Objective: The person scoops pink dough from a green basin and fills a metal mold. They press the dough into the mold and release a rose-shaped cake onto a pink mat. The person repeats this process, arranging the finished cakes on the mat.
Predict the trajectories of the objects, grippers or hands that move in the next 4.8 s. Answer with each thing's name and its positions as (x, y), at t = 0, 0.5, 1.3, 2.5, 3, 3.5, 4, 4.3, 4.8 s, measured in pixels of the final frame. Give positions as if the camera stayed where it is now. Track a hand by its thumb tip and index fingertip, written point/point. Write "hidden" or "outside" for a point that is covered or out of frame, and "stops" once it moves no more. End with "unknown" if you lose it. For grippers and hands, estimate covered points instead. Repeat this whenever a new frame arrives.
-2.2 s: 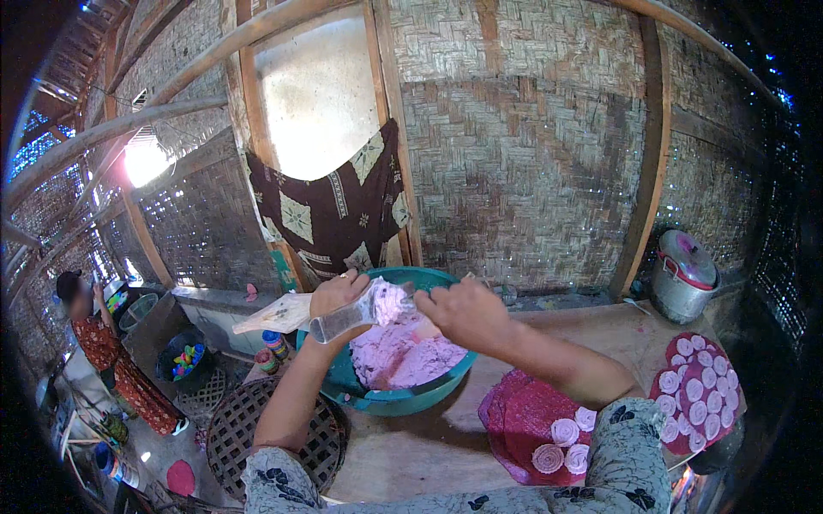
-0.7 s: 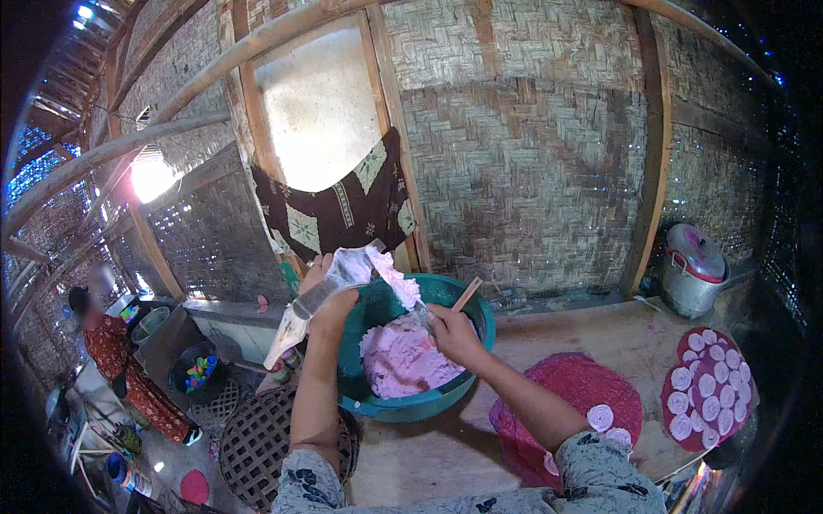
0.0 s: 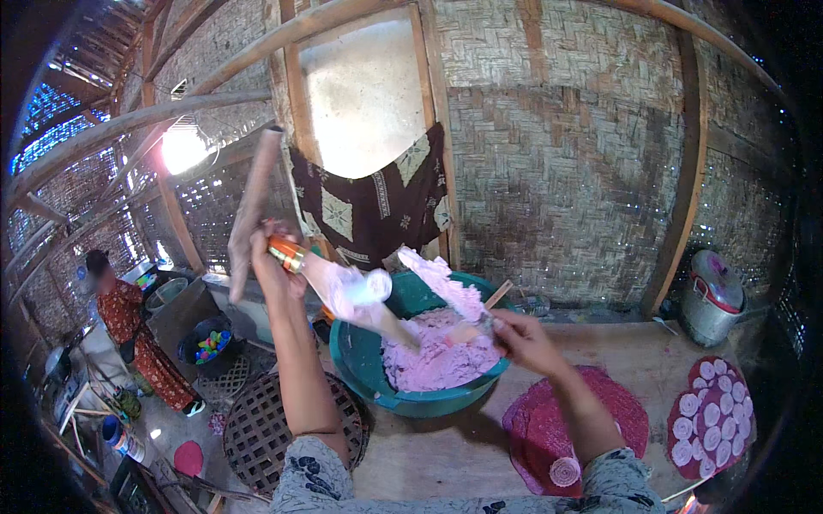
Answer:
wooden press handle with metal mold tube: (255, 238) (309, 236) (290, 291) (421, 367) (492, 449) hidden hidden hidden hidden
wooden press handle with white plunger: (350, 293) (359, 345) (362, 272) (528, 347) (518, 420) hidden hidden hidden hidden
metal dough knife with wooden handle: (471, 307) (456, 326) (427, 338) (470, 347) stops
left hand: (265, 225)/(275, 229) (311, 237)/(331, 254) (294, 273)/(301, 266) (441, 370)/(427, 350) (523, 462)/(521, 437) (558, 444)/(556, 428) (523, 452)/(508, 446) (521, 438)/(502, 432) (510, 435)/(495, 424)
right hand: (492, 324)/(478, 314) (493, 326)/(473, 315) (441, 352)/(432, 351) (534, 352)/(512, 343) (520, 454)/(527, 403) unknown

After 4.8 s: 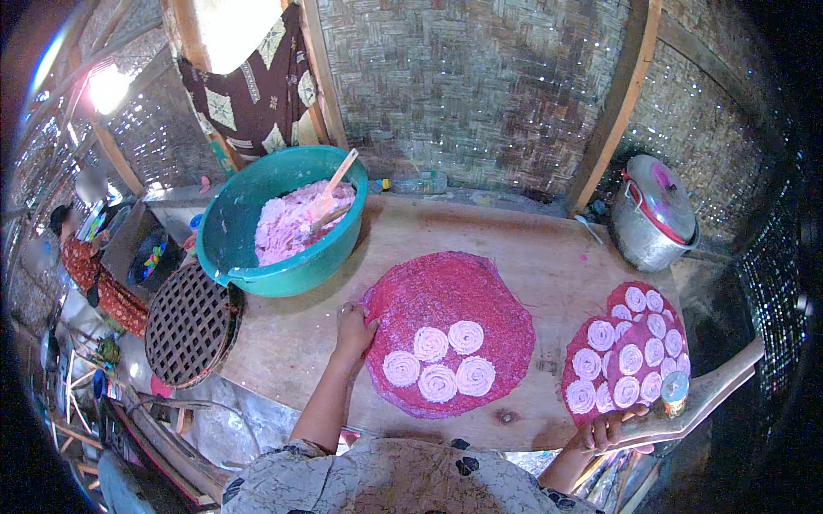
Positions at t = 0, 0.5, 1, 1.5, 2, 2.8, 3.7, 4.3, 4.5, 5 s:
wooden press handle with metal mold tube: hidden hidden hidden hidden hidden (458, 328) (442, 324) (437, 322) (422, 338) (435, 348)
wooden press handle with white plunger: hidden hidden hidden hidden hidden (496, 302) (459, 301) (454, 298) (440, 315) (454, 329)
round pink mesh mat: (447, 334) (452, 331) (464, 316) (462, 312) (466, 319) stops
left hand: (380, 323)/(365, 309) (398, 309)/(396, 294) (498, 253)/(501, 248) (486, 406)/(497, 366) (478, 409)/(490, 372) (408, 222)/(446, 220) (364, 242)/(387, 239) (366, 234)/(386, 235) (356, 247)/(375, 249) (374, 254)/(388, 257)

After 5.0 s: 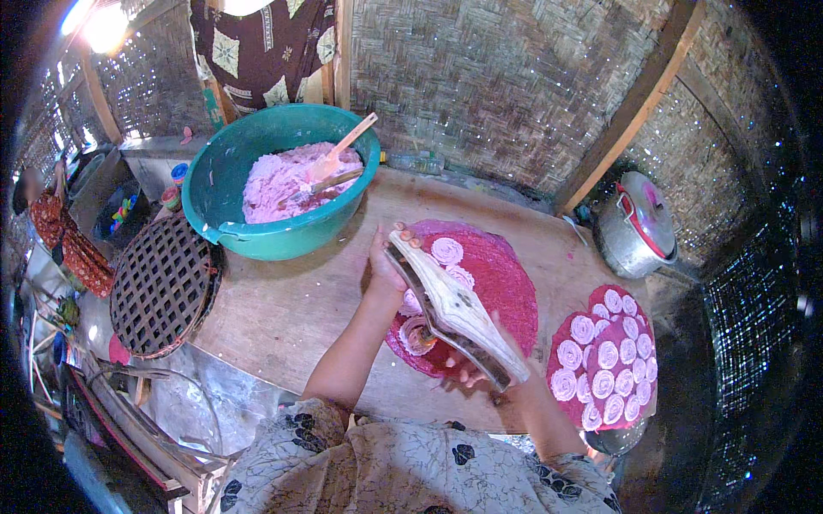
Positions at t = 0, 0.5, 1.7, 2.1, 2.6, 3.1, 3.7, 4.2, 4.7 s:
wooden press handle with metal mold tube: (437, 326) (439, 325) (481, 333) (484, 335) (471, 349) (476, 355) (470, 334) (463, 308) (405, 371)
wooden press handle with white plunger: (458, 308) (459, 298) (497, 314) (500, 315) (487, 330) (493, 333) (489, 315) (487, 288) (405, 363)
left hand: (378, 224)/(394, 229) (374, 216)/(385, 220) (410, 235)/(433, 242) (413, 236)/(433, 246) (409, 245)/(421, 263) (429, 247)/(433, 267) (403, 208)/(406, 233) (361, 150)/(403, 165) (423, 348)/(442, 334)
right hand: (501, 310)/(452, 330) (480, 323)/(436, 339) (528, 323)/(515, 362) (530, 325)/(523, 364) (518, 342)/(504, 372) (525, 347)/(488, 354) (508, 337)/(474, 338) (538, 337)/(511, 322) (446, 309)/(431, 317)

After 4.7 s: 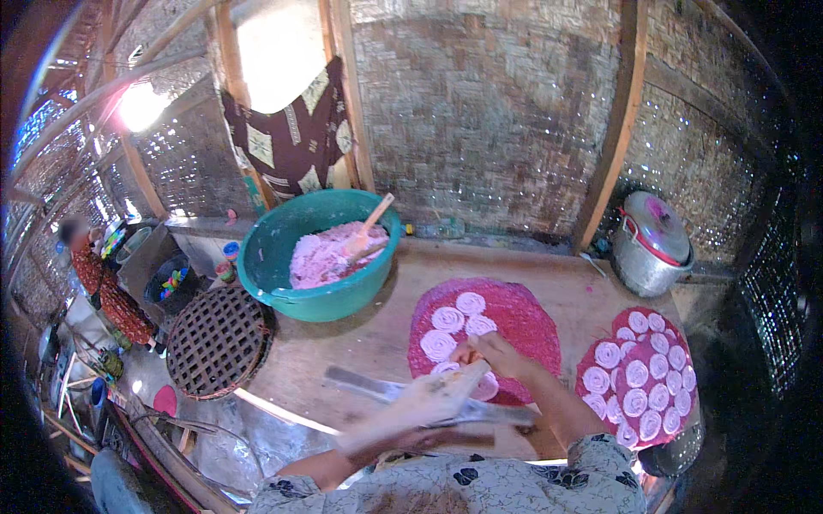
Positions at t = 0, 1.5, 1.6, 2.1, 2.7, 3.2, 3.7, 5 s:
wooden press handle with metal mold tube: (431, 402) (265, 208) (271, 213) (279, 218) (280, 216) (285, 205) (293, 198) (274, 205)
wooden press handle with white plunger: (431, 396) hidden hidden (235, 186) (234, 200) (235, 210) (236, 223) (226, 225)
metal dough knife with wooden handle: (358, 256) hidden hidden hidden (329, 220) (293, 208) (291, 176) (290, 206)
left hand: (445, 382)/(462, 369) (279, 209)/(270, 203) (282, 215)/(272, 206) (278, 204)/(272, 198) (283, 206)/(277, 200) (298, 213)/(293, 197) (297, 195)/(296, 188) (285, 207)/(279, 198)
right hand: (461, 346)/(452, 356) (370, 258)/(373, 257) (374, 254)/(376, 255) (364, 274)/(369, 272) (353, 220)/(355, 231) (317, 222)/(312, 207) (321, 188)/(316, 173) (323, 218)/(323, 206)

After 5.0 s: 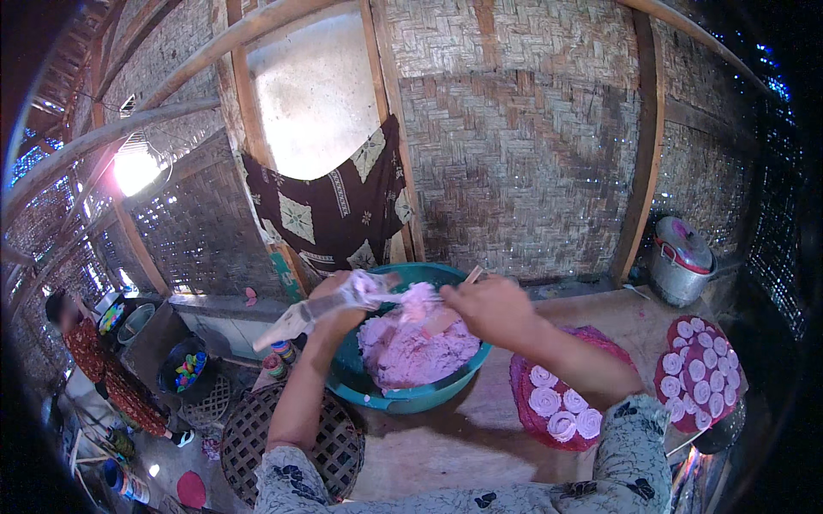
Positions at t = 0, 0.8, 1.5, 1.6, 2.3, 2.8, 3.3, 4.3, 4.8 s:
wooden press handle with metal mold tube: (358, 293) (360, 277) (349, 291) (338, 292) (379, 340) (525, 405) (616, 414) (632, 385) (638, 375)
wooden press handle with white plunger: (296, 321) (299, 316) (275, 315) (266, 306) (511, 371) (609, 378) (665, 377) (647, 358) (654, 350)
metal dough knife with wooden handle: (418, 299) (414, 306) (432, 296) (435, 304) (453, 349) stops
left hand: (373, 295)/(361, 284) (367, 271)/(356, 264) (348, 283)/(335, 278) (337, 282)/(323, 278) (408, 335)/(405, 324) (532, 431)/(536, 406) (627, 438)/(633, 417) (580, 332)/(601, 326) (575, 321)/(598, 314)
right hand: (458, 307)/(453, 294) (426, 319)/(420, 306) (444, 314)/(441, 311) (452, 332)/(453, 329) (539, 355)/(489, 380) (599, 418)/(608, 363) (696, 389)/(652, 384) (671, 366)/(654, 398) (678, 358)/(663, 382)

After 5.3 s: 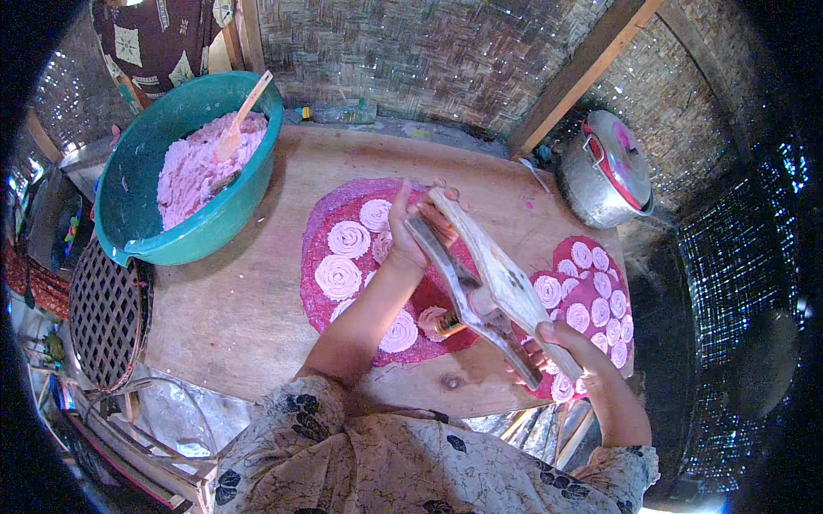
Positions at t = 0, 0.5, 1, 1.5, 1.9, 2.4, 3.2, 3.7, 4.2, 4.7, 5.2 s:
wooden press handle with metal mold tube: (472, 305) (467, 295) (458, 295) (456, 292) (460, 294) (445, 261) (451, 250) (455, 245) (427, 258) (427, 258) (476, 268)
wooden press handle with white plunger: (508, 280) (500, 279) (488, 273) (489, 272) (492, 276) (473, 240) (471, 223) (470, 224) (444, 235) (447, 235) (500, 251)
left hand: (403, 179)/(436, 184) (407, 166)/(439, 174) (392, 178)/(414, 181) (389, 174)/(412, 176) (382, 157)/(414, 164) (378, 161)/(409, 164) (368, 145)/(395, 146) (372, 146)/(396, 148) (355, 159)/(368, 163) (342, 147)/(359, 154) (394, 151)/(429, 166)
right hand: (545, 327)/(516, 340) (528, 315)/(502, 327) (501, 294)/(455, 303) (451, 316)/(430, 324) (431, 328)/(435, 313) (501, 255)/(478, 287) (504, 244)/(491, 276) (501, 243)/(496, 280) (472, 221)/(426, 238) (456, 253)/(415, 263) (530, 265)/(500, 292)

